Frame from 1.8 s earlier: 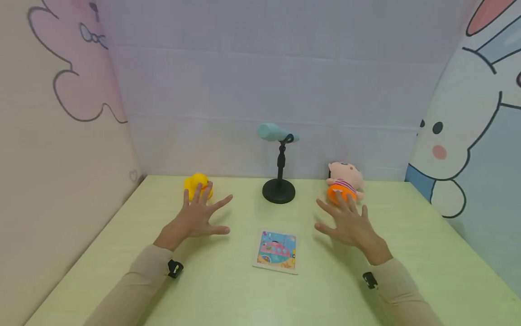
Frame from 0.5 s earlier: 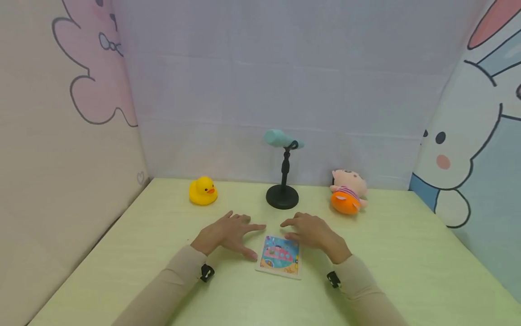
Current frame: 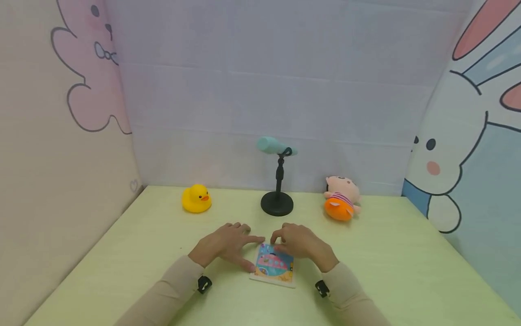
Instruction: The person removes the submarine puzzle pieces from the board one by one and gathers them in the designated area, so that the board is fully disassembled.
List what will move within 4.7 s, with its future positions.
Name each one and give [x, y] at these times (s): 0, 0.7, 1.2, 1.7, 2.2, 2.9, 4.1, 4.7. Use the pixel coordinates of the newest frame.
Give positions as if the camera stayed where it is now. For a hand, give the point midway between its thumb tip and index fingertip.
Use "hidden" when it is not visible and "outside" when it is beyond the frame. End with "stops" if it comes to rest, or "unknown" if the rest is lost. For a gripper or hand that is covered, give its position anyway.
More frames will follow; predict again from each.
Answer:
blue and purple corner puzzle piece: [265, 249] [265, 249] [265, 249] [265, 249] [265, 246] [266, 244] [300, 240] [308, 244]
right hand: [272, 248] [268, 250] [267, 249] [267, 248] [267, 248] [269, 239] [300, 234] [308, 238]

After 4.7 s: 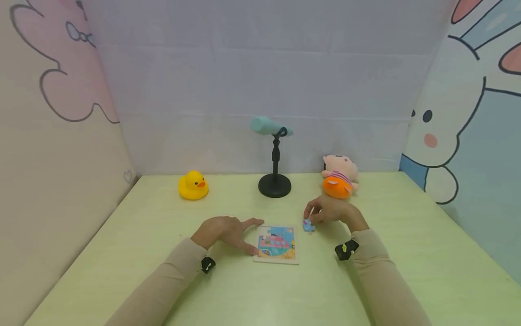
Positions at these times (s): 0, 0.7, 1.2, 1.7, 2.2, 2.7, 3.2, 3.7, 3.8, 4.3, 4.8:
right hand: [307, 220] [311, 221] [308, 218] [296, 219] [287, 221] [272, 234] [269, 237] [269, 237] [268, 237] [269, 235] [272, 230]

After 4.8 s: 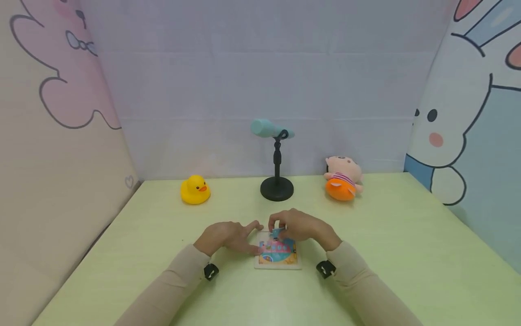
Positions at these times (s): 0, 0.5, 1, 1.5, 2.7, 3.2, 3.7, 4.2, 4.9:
blue edge puzzle piece with dark spot: [277, 234] [289, 224] [307, 221] [321, 226] [332, 233] stops
right hand: [274, 234] [287, 224] [306, 220] [321, 222] [333, 230] [333, 228] [327, 221] [298, 227] [284, 243]

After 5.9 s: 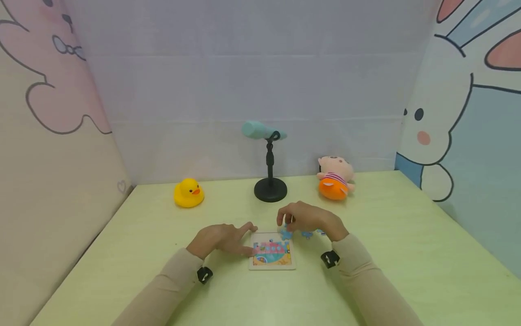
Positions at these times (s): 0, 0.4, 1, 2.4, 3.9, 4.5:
light blue corner puzzle piece: [286, 234] [290, 232] [300, 225] [344, 222] [346, 230] [346, 228]
right hand: [283, 229] [288, 226] [298, 219] [335, 217] [336, 222] [310, 218]

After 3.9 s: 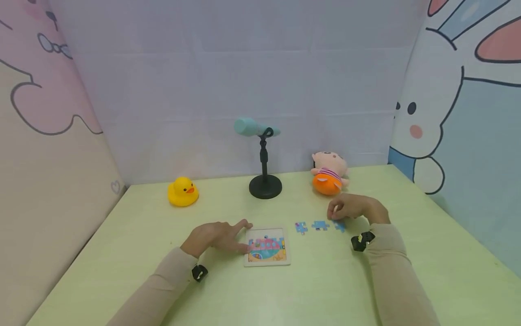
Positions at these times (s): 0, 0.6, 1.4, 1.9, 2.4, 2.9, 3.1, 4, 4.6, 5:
pink and blue edge puzzle piece: [255, 244] [255, 244] [255, 244] [255, 244] [255, 244] [255, 242] [255, 241] [273, 234] [293, 231] [301, 236]
right hand: [330, 218] [305, 214] [268, 236] [260, 244] [259, 247] [258, 243] [257, 239] [272, 228] [296, 227] [305, 232]

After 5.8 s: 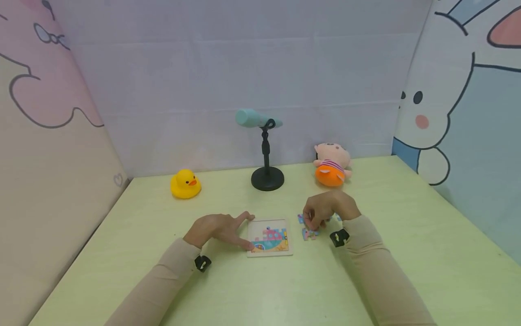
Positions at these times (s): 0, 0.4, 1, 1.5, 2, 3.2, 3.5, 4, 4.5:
right hand: [312, 229] [312, 229] [313, 230] [305, 230] [294, 228] [272, 237] stops

